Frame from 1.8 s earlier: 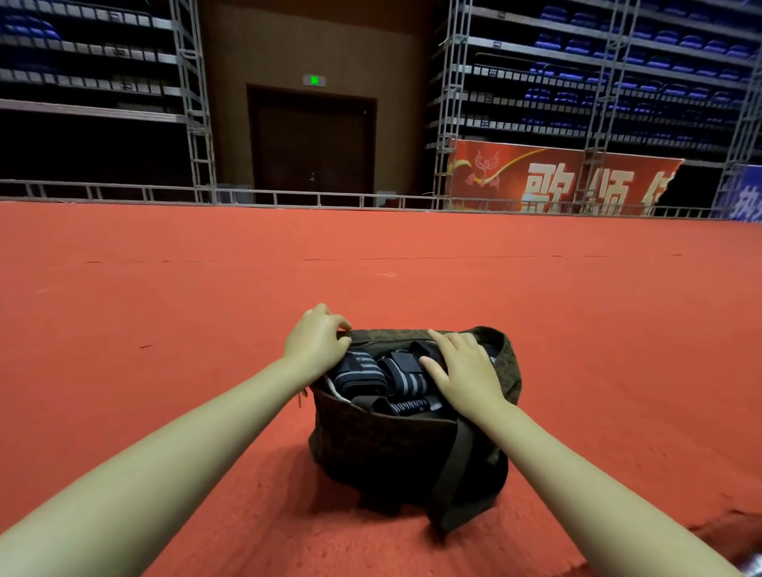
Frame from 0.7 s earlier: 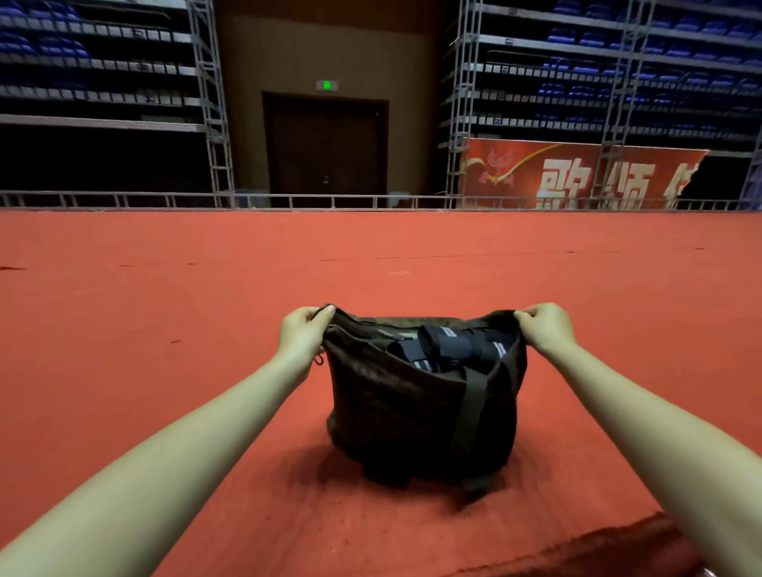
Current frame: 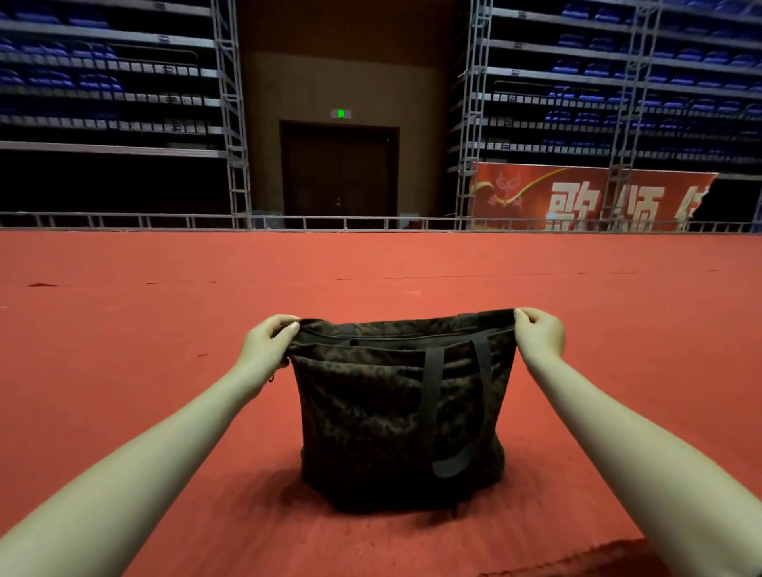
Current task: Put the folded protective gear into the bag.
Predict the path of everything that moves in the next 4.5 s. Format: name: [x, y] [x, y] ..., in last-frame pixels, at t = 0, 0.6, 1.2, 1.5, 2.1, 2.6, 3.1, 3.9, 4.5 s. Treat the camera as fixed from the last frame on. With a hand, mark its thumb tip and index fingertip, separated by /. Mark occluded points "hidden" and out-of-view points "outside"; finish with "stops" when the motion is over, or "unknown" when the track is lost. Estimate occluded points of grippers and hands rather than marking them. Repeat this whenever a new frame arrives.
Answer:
dark leopard-print tote bag: [402, 410] [397, 421] [394, 427] [388, 427] [389, 430] [390, 430] [393, 431] [400, 432] [400, 434]
left hand: [294, 324]/[304, 324] [291, 332]/[308, 323] [225, 344]/[244, 340] [232, 333]/[251, 328] [250, 332]/[268, 326] [272, 344]/[278, 331] [277, 345]/[283, 334] [252, 343]/[270, 343] [309, 344]/[320, 337]
right hand: [521, 313]/[510, 320] [497, 325]/[486, 313] [273, 348]/[264, 334] [258, 341]/[256, 324] [287, 334]/[273, 332] [290, 331]/[282, 339] [295, 328]/[284, 336] [339, 343]/[330, 350] [407, 349]/[398, 355]

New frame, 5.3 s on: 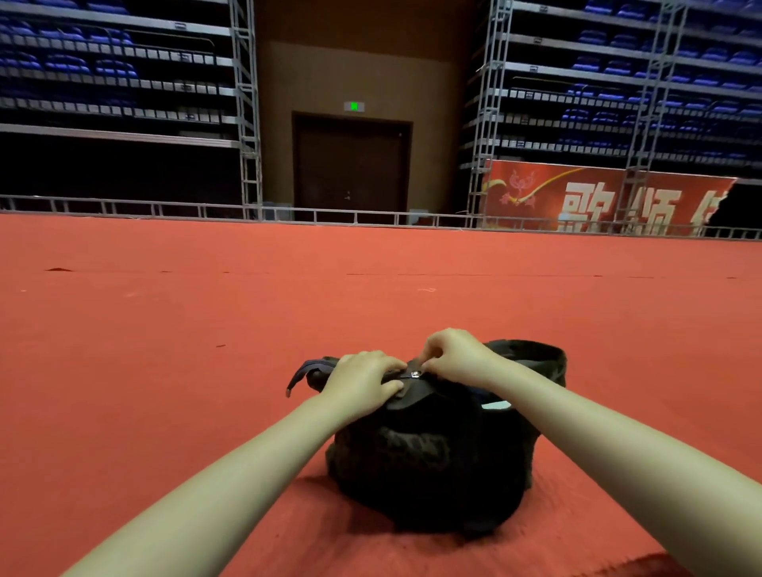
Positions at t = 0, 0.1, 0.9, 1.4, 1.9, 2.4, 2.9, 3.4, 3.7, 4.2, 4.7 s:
dark leopard-print tote bag: [435, 437] [432, 434] [432, 431] [433, 436] [439, 439] [435, 434] [429, 434] [425, 429] [424, 424] [431, 430] [434, 438]
left hand: [403, 378]/[405, 363] [404, 365]/[409, 356] [401, 363]/[404, 362] [415, 379]/[416, 375] [408, 387]/[414, 378] [406, 377]/[410, 368] [399, 390]/[404, 368] [411, 356]/[419, 346] [388, 356]/[397, 346] [411, 379]/[409, 349] [406, 385]/[402, 351]
right hand: [425, 365]/[421, 368] [426, 347]/[420, 350] [425, 340]/[415, 338] [480, 372]/[471, 376] [489, 384]/[480, 384] [435, 384]/[438, 382] [427, 380]/[432, 381] [441, 340]/[441, 342] [531, 342]/[529, 343] [533, 342]/[537, 326] [455, 375]/[452, 358]

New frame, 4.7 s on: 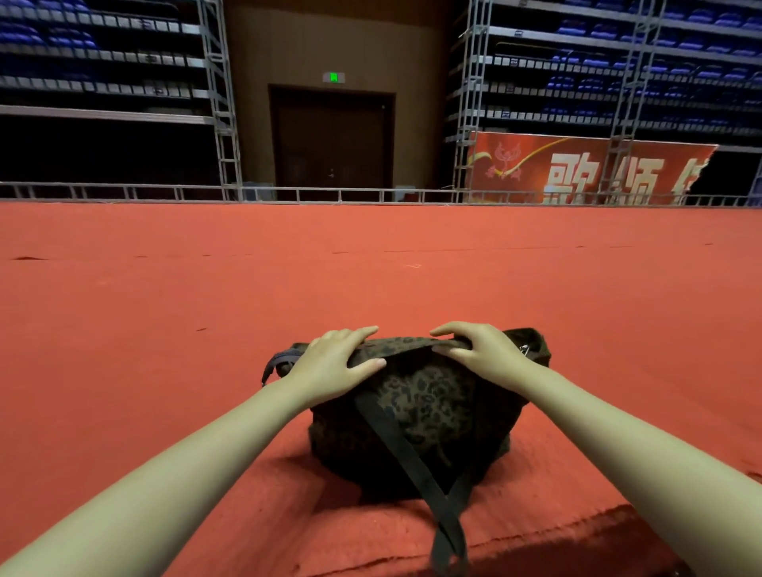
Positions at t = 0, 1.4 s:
dark leopard-print tote bag: [413, 410] outside
left hand: [383, 360]/[379, 326] outside
right hand: [433, 347]/[430, 331] outside

